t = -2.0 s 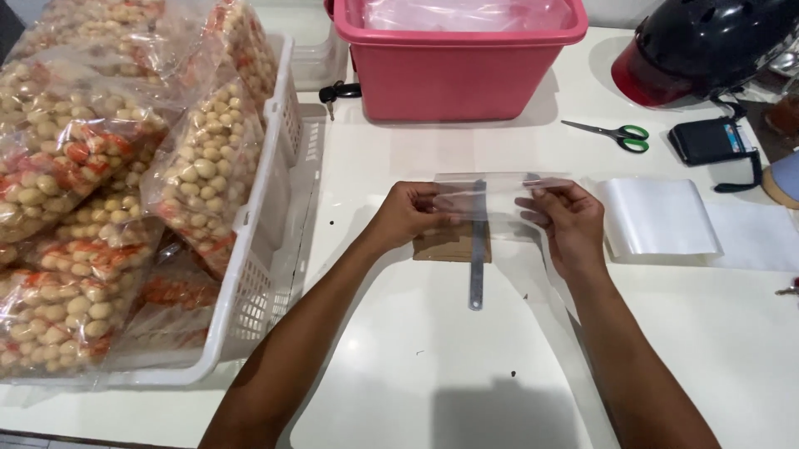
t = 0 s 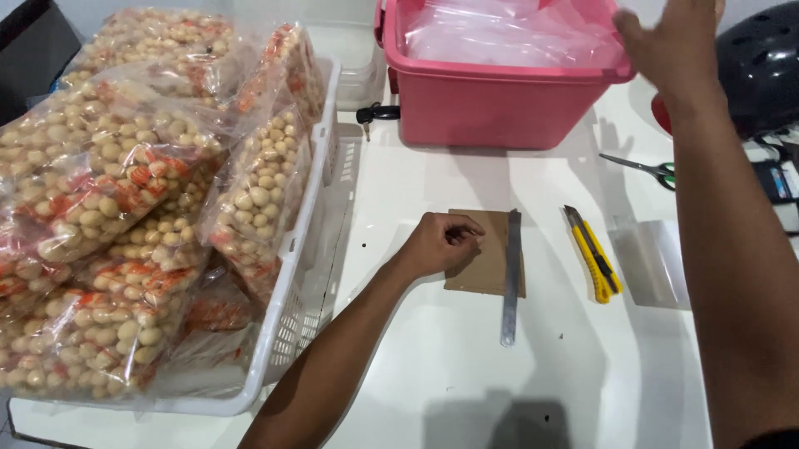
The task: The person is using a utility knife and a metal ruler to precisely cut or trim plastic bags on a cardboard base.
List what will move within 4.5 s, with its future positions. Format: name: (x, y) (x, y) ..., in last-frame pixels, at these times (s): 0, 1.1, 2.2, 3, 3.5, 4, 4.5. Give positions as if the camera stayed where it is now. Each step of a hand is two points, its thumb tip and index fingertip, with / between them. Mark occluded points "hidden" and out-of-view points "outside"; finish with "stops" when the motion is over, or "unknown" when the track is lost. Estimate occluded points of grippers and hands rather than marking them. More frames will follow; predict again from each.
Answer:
long folded plastic strip: (655, 263) (655, 263) (655, 263) (728, 289) (699, 289) stops
left hand: (478, 242)/(483, 238) (491, 284)/(493, 256) (472, 248)/(482, 222) (495, 279)/(485, 211) (492, 270)/(473, 195) (483, 275)/(472, 196) (504, 275)/(511, 247)

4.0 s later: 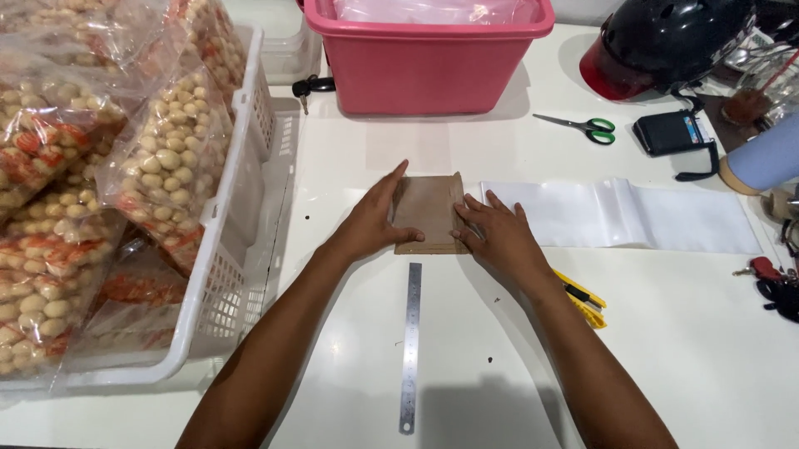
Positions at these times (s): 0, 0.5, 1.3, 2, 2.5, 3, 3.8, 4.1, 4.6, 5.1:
long folded plastic strip: (593, 216) (591, 218) (583, 213) (571, 212) (575, 212) stops
left hand: (422, 239)/(405, 163) (441, 237)/(447, 210) (438, 243)/(438, 209) (433, 234)/(430, 202) (434, 237)/(429, 199) (441, 242)/(432, 197) (438, 234)/(432, 193) (431, 222)/(415, 180) (428, 220)/(406, 181) (428, 219)/(407, 182)
right hand: (459, 234)/(454, 207) (455, 236)/(450, 208) (469, 244)/(469, 204) (456, 240)/(454, 203) (456, 240)/(454, 203) (457, 241)/(455, 204) (438, 257)/(444, 205) stops

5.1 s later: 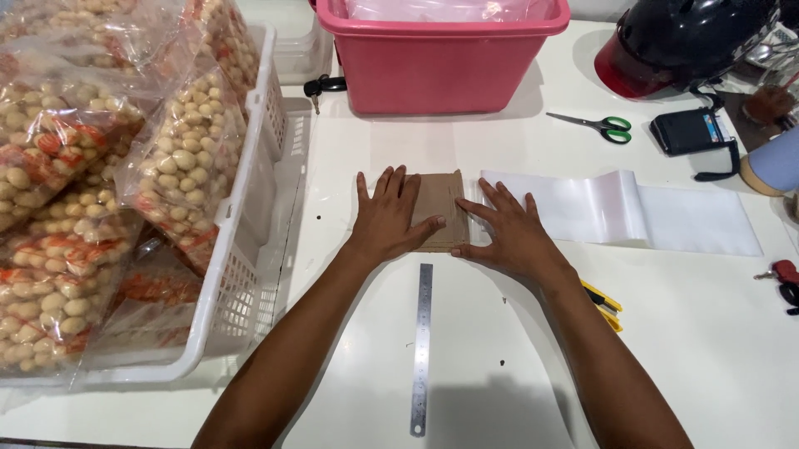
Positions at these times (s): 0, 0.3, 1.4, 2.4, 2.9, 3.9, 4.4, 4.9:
metal ruler: (422, 348) (422, 348) (422, 348) (422, 348) (431, 349) (455, 224) (457, 232) (456, 230)
left hand: (439, 217)/(419, 179) (439, 218)/(419, 180) (448, 232)/(447, 197) (445, 232)/(444, 197) (437, 225)/(442, 198) (431, 222)/(446, 196) (434, 220)/(442, 198) (450, 218)/(453, 192)
right hand: (449, 254)/(458, 203) (450, 254)/(458, 203) (498, 219)/(494, 193) (420, 316)/(436, 267) (431, 328)/(441, 267) (450, 204)/(455, 163) (451, 256)/(449, 225) (452, 255)/(454, 223)

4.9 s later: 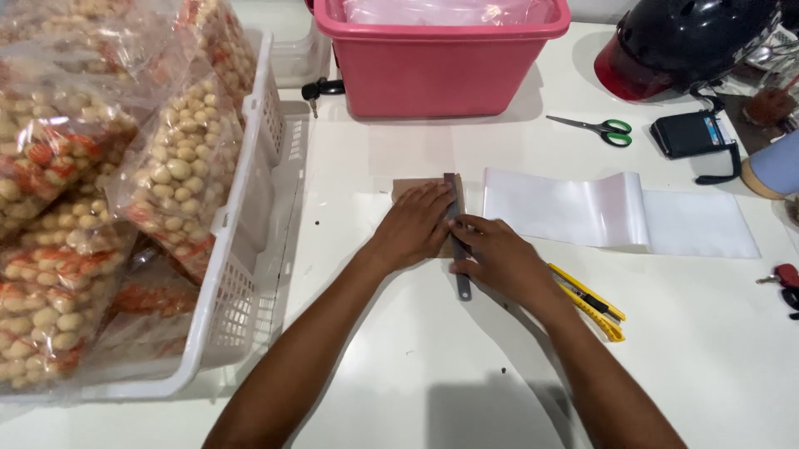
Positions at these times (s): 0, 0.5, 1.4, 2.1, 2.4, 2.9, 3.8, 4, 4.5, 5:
yellow utility knife: (578, 297) (575, 291) (488, 230) (483, 220) (485, 217) (505, 305) (484, 219) (484, 218) (503, 271) (543, 217)
left hand: (451, 223)/(453, 196) (455, 235)/(453, 196) (460, 247)/(454, 200) (456, 250)/(453, 200) (459, 251)/(453, 202) stops
right hand: (453, 261)/(455, 229) (550, 280)/(559, 271) (475, 221)/(483, 191) (469, 213)/(477, 189) (469, 209)/(477, 190) (493, 288)/(485, 278) (473, 210)/(477, 185) (473, 210)/(477, 188) (484, 255)/(489, 253) (499, 223)/(517, 197)

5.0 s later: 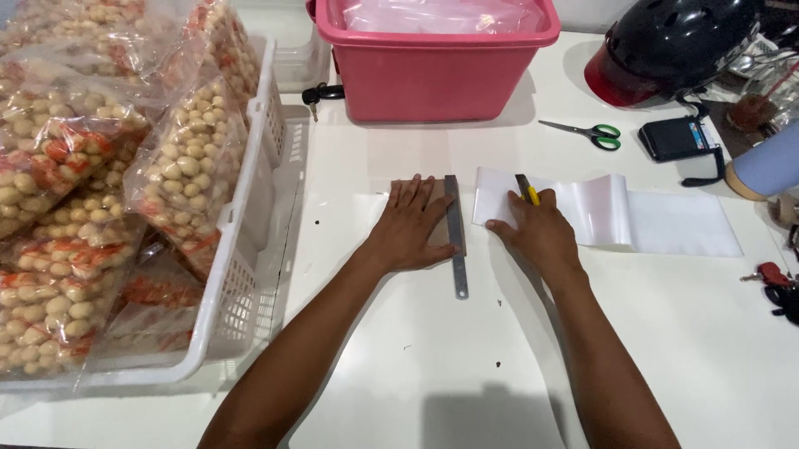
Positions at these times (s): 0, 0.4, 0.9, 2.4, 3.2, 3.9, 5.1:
metal ruler: (456, 236) (454, 241) (436, 217) (426, 190) stops
clear plastic bag: (406, 224) (405, 224) (403, 223) (462, 202) (464, 203) (450, 227) (454, 215)
left hand: (459, 250)/(449, 196) (451, 240)/(436, 188) (424, 208)/(424, 189) (441, 207)/(436, 166) (429, 182)/(431, 177) (419, 216)/(417, 213) (409, 208)/(414, 202)
right hand: (495, 221)/(512, 197) (499, 221)/(519, 196) (504, 221)/(517, 197) (506, 191)/(508, 188) (502, 197)/(511, 195) (485, 211)/(495, 206) (508, 193)/(514, 189)

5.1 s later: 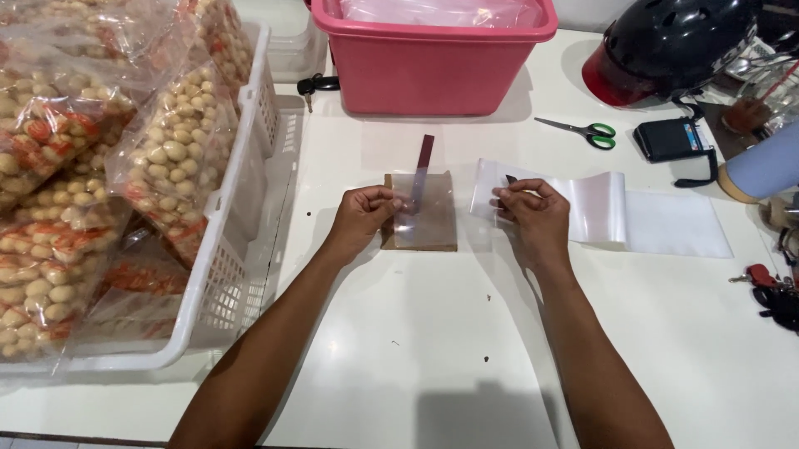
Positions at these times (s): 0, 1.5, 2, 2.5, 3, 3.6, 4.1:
clear plastic bag: (446, 212) (436, 216) (436, 202) (431, 204) (425, 198) (441, 206) (437, 208)
left hand: (401, 204)/(406, 198) (411, 216)/(403, 209) (397, 195)/(391, 187) (403, 205)/(403, 197) (389, 188)/(391, 178) (403, 203)/(408, 195) (394, 187)/(399, 184)
right hand: (500, 191)/(507, 187) (468, 216)/(477, 199) (481, 204)/(489, 199) (446, 221)/(449, 196) (463, 215)/(451, 221) (454, 220)/(443, 212) (450, 231)/(445, 227)

